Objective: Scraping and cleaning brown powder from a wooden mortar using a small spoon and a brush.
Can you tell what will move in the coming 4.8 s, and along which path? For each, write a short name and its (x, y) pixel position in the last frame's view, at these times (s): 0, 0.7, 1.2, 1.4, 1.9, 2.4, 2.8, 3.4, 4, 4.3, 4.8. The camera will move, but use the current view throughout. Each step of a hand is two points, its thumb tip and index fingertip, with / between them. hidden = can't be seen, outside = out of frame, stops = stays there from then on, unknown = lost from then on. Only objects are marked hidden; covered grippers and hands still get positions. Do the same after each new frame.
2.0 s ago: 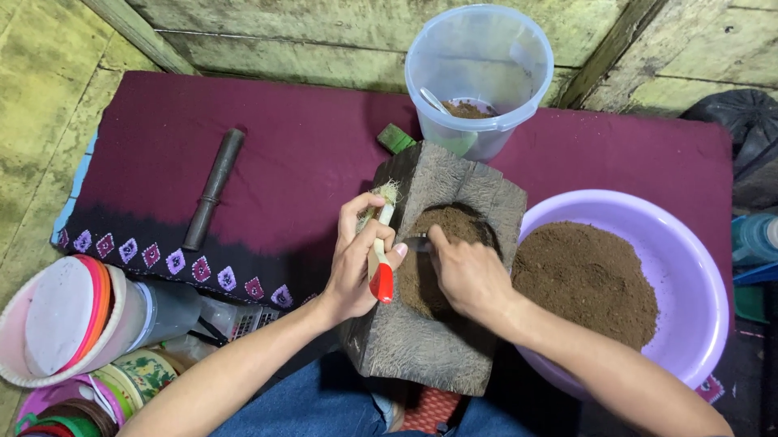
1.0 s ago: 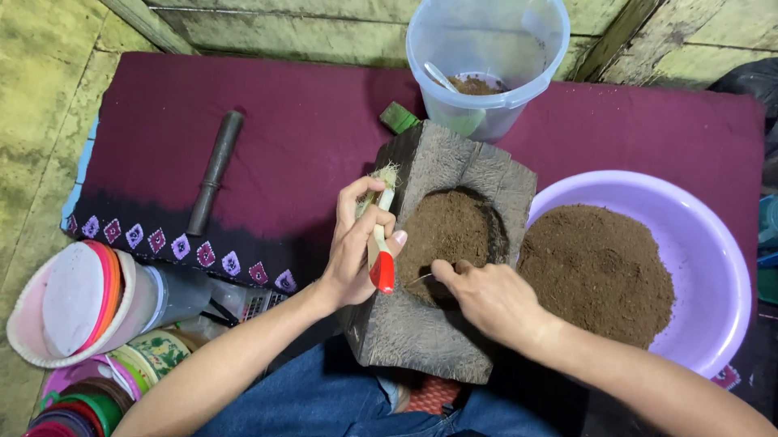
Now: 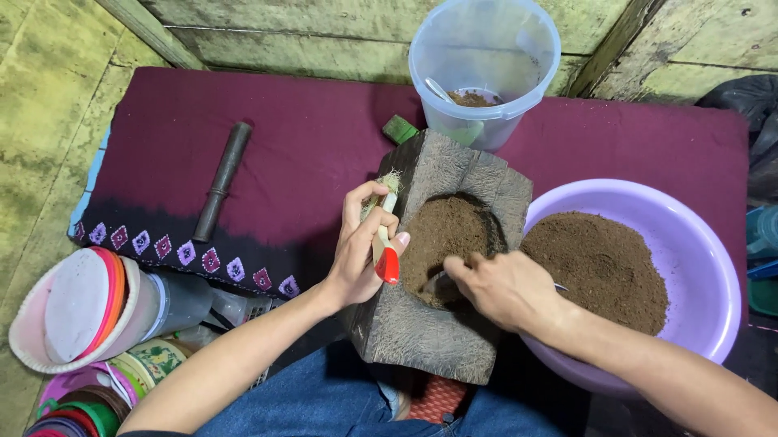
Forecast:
small metal spoon: (442, 279) (436, 263) (439, 282) (425, 256) (433, 277) (422, 248) (438, 277) (423, 233) (434, 218) (422, 246) (452, 201)
right hand: (463, 271)/(460, 274) (456, 271)/(453, 266) (468, 280)/(458, 273) (452, 256)/(447, 254) (455, 280)/(455, 275) (434, 261)/(440, 258) (466, 276)/(460, 272) (443, 250)/(439, 241) (460, 231)/(460, 226) (436, 255)/(438, 253) (473, 221)/(476, 211)

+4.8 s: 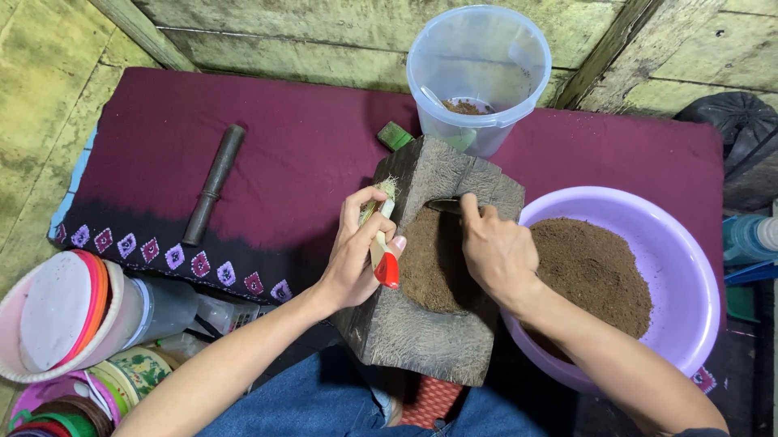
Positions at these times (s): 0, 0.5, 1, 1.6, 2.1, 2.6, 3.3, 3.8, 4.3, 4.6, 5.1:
small metal spoon: (449, 206) (426, 252) (429, 222) (445, 221) (438, 260) (456, 203) (444, 278) (455, 209) (452, 256) (457, 207) (436, 267)
right hand: (469, 227)/(472, 217) (451, 258)/(444, 260) (446, 245)/(443, 240) (472, 238)/(470, 231) (466, 274)/(465, 268) (483, 221)/(483, 217) (470, 291)/(467, 281) (476, 229)/(473, 220) (475, 267)/(474, 258) (476, 221)/(477, 209) (470, 283)/(454, 260)

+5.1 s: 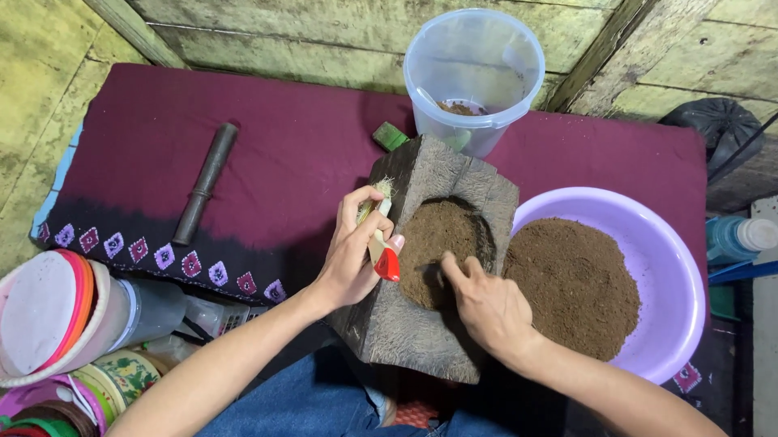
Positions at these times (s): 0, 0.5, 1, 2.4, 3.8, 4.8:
small metal spoon: (432, 266) (441, 259) (461, 237) (478, 233) (466, 227) (449, 238)
right hand: (465, 281)/(449, 259) (475, 275)/(452, 250) (496, 261)/(481, 234) (501, 256)/(485, 239) (475, 242)/(473, 240) (468, 246)/(473, 246)

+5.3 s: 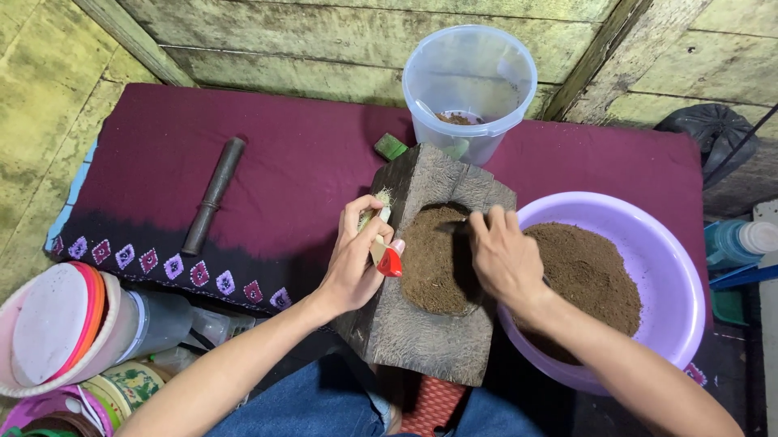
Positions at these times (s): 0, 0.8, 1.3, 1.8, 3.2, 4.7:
small metal spoon: (455, 226) (451, 242) (449, 272) (451, 245) (419, 238) (434, 222)
right hand: (477, 235)/(483, 231) (469, 246)/(477, 247) (470, 280)/(475, 278) (470, 256)/(475, 253) (432, 246)/(441, 247) (449, 228)/(462, 228)

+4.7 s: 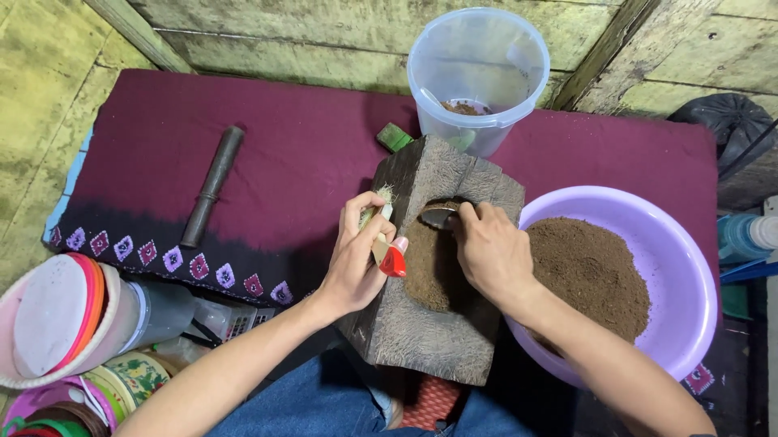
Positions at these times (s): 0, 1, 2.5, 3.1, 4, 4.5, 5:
small metal spoon: (440, 217) (442, 226) (429, 292) (422, 270) (434, 279) (433, 254) (422, 244)
right hand: (456, 224)/(469, 224) (453, 235)/(456, 222) (441, 291)/(449, 285) (429, 274)/(443, 272) (443, 278)/(460, 284) (443, 258)/(458, 260) (424, 251)/(440, 251)

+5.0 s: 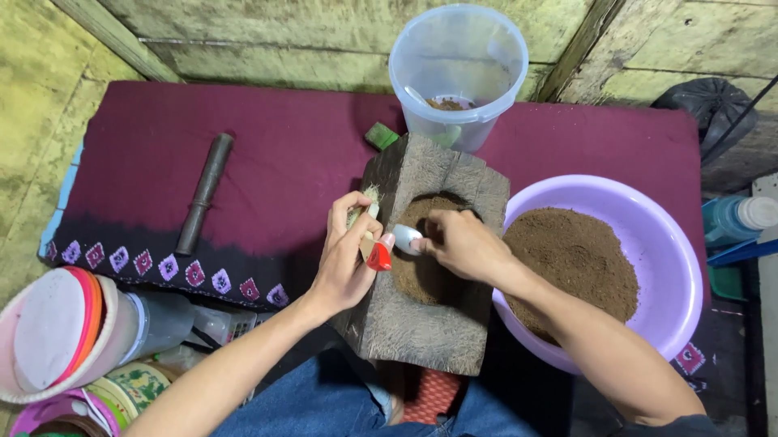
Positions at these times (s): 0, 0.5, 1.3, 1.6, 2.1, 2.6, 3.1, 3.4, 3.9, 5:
small metal spoon: (410, 240) (425, 290) (411, 241) (409, 272) (417, 220) (415, 273) (413, 239) (415, 260) (409, 262) (418, 285)
right hand: (412, 247)/(428, 246) (435, 291)/(451, 284) (420, 248)/(432, 244) (419, 278)/(431, 269) (441, 232)/(448, 228) (435, 269)/(440, 273) (435, 237)/(434, 244) (444, 259)/(446, 261) (427, 261)/(435, 265) (429, 283)/(443, 278)

